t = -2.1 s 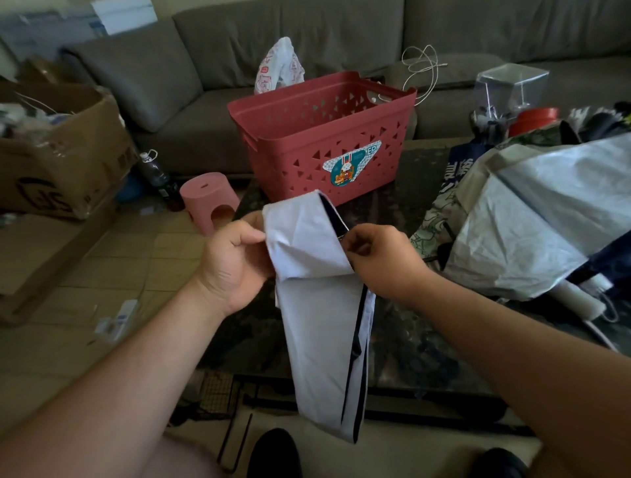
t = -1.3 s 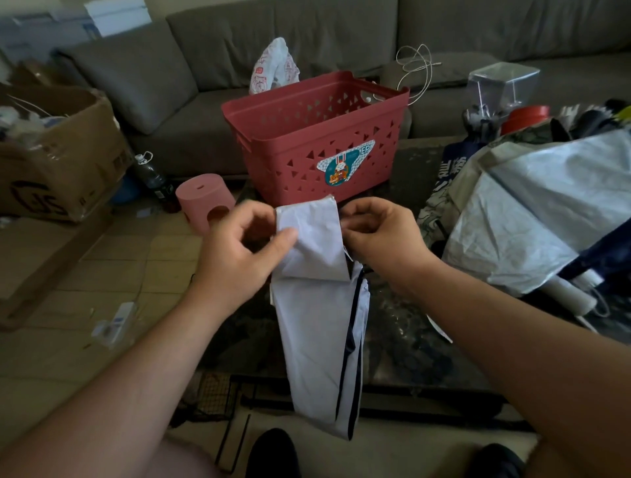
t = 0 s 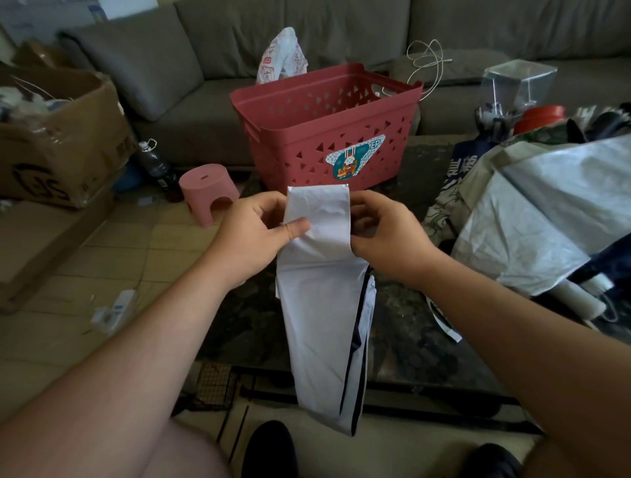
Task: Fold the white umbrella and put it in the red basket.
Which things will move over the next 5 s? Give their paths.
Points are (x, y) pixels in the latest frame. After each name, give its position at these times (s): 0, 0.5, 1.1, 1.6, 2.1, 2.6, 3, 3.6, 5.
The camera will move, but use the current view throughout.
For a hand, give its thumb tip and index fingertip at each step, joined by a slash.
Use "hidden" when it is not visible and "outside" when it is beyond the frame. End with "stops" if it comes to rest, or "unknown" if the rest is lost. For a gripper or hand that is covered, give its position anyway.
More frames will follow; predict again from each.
white umbrella with black lining: (321, 268) (320, 269) (321, 270) (321, 273) (323, 280) (321, 277) (309, 280) (311, 277) (321, 272)
left hand: (307, 222)/(308, 207) (303, 224)/(300, 212) (299, 225)/(298, 214) (298, 217)/(300, 205) (303, 276)/(302, 220) (284, 297)/(302, 297) (298, 352)/(309, 345) (319, 366)/(310, 340) (314, 237)/(312, 220)
right hand: (341, 238)/(339, 210) (339, 240)/(335, 243) (339, 228)/(357, 238) (346, 234)/(354, 228) (335, 250)/(330, 245) (360, 310)/(339, 319) (322, 323)/(314, 271) (331, 307)/(326, 269) (350, 250)/(342, 223)

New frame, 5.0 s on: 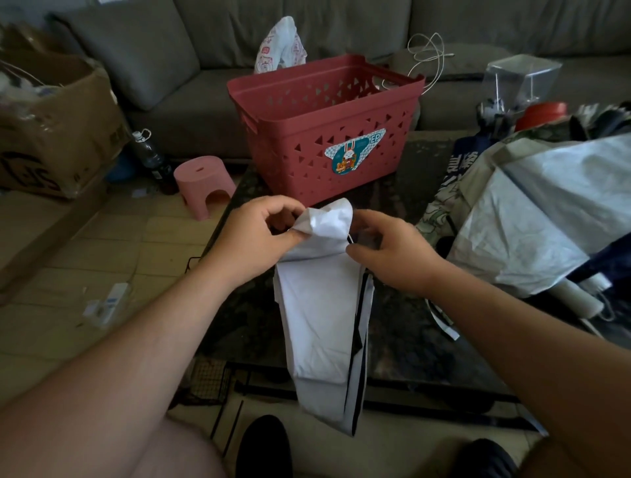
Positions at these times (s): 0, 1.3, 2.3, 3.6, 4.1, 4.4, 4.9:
left hand: (312, 232)/(310, 215) (309, 225)/(297, 184) (297, 210)/(295, 180) (300, 238)/(303, 227) (297, 229)/(298, 217) (302, 240)/(298, 227) (304, 305)/(307, 293)
right hand: (349, 246)/(341, 218) (336, 220)/(339, 225) (336, 212)/(342, 214) (340, 251)/(332, 227) (343, 240)/(346, 235) (352, 260)/(346, 216) (348, 292)/(339, 285)

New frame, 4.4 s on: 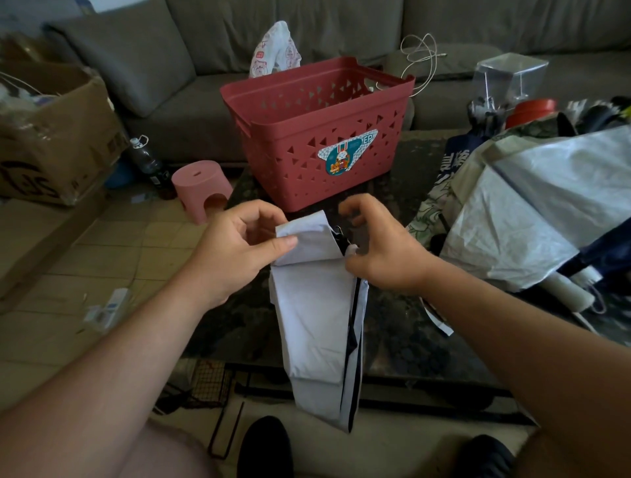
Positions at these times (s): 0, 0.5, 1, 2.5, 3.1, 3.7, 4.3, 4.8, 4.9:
left hand: (294, 240)/(290, 228) (296, 304)/(299, 292) (321, 310)/(312, 296) (308, 224)/(305, 181) (297, 190)/(280, 174) (288, 198)/(289, 186) (277, 196)/(270, 186) (286, 187)/(283, 190) (280, 177)/(281, 183)
right hand: (345, 259)/(338, 216) (342, 291)/(333, 284) (346, 308)/(335, 314) (322, 335)/(322, 259) (324, 335)/(318, 267) stops

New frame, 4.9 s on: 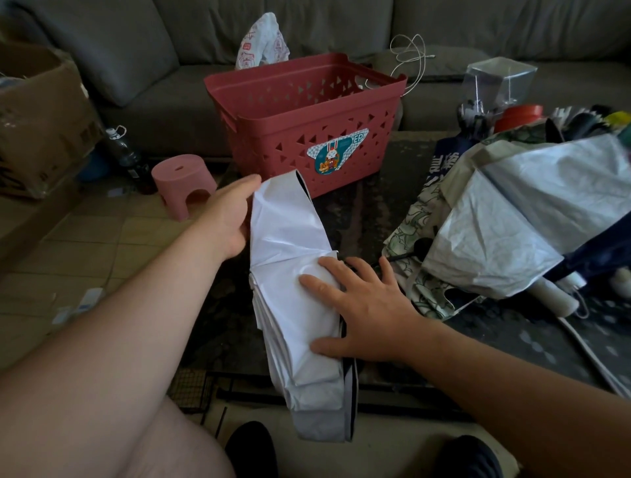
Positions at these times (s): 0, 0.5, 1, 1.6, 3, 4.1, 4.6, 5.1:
white umbrella with black lining: (290, 268) (291, 267) (301, 271) (300, 269) (301, 272) stops
left hand: (268, 176)/(268, 182) (268, 191)/(268, 188) (281, 229)/(282, 202) (287, 236)/(283, 214) (281, 241)/(284, 225) (284, 246)/(285, 239) (283, 246)/(279, 242) (284, 245)/(281, 244)
right hand: (312, 343)/(302, 270) (306, 329)/(304, 261) (308, 236)/(321, 211) (318, 221)/(328, 226) (348, 189)/(339, 206) (333, 251)/(330, 243) (320, 251)/(321, 256) (330, 245)/(324, 238)

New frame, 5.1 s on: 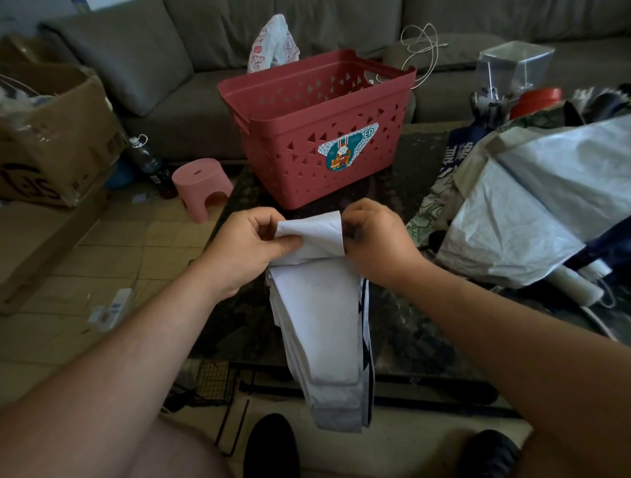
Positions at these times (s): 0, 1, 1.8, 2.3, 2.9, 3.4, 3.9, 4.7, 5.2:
white umbrella with black lining: (315, 270) (319, 292) (323, 295) (323, 300) (324, 295) (312, 295) (290, 298) (297, 291) (286, 295)
left hand: (298, 241)/(294, 240) (315, 270)/(321, 256) (331, 327)/(312, 284) (327, 331)/(303, 298) (323, 323)/(309, 290) (306, 333)/(307, 288) (268, 335)/(288, 292) (271, 313)/(300, 277) (264, 318)/(274, 295)
right hand: (343, 240)/(336, 233) (355, 332)/(342, 337) (334, 299)/(329, 262) (333, 305)/(332, 273) (325, 317)/(327, 270) (310, 319)/(330, 285) (313, 304)/(285, 270) (317, 306)/(327, 287) (291, 319)/(301, 281)

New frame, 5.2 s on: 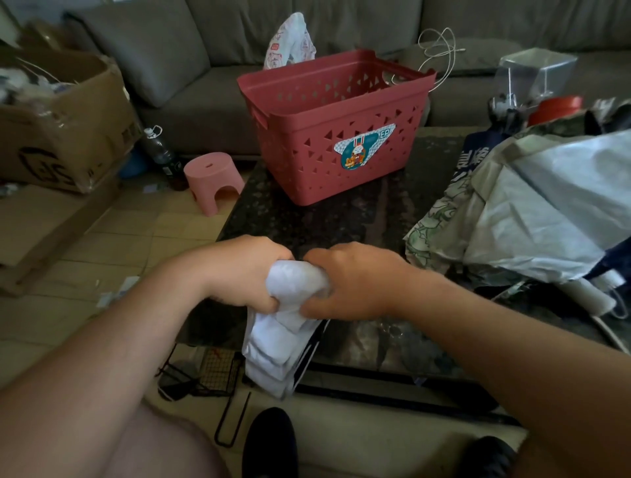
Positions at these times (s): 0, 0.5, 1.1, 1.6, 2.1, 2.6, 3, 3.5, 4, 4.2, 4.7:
white umbrella with black lining: (298, 288) (307, 282) (312, 284) (311, 282) (317, 280) (335, 288) (328, 274) (328, 258) (328, 246) (326, 239) (330, 254)
left hand: (275, 310)/(286, 287) (304, 316)/(318, 267) (297, 310)/(320, 268) (296, 309)/(313, 277) (309, 304)/(320, 270) (327, 325)/(351, 271) (313, 299)/(322, 255) (323, 284)/(328, 228) (328, 244)/(326, 199) (340, 250)/(323, 199) (334, 234)/(321, 218)
right hand: (303, 311)/(314, 275) (319, 304)/(332, 291) (344, 300)/(341, 302) (310, 304)/(322, 284) (331, 302)/(334, 272) (354, 307)/(369, 309) (332, 302)/(334, 269) (333, 276)/(352, 255) (325, 264)/(346, 234) (332, 263)/(350, 239) (319, 264)/(315, 247)

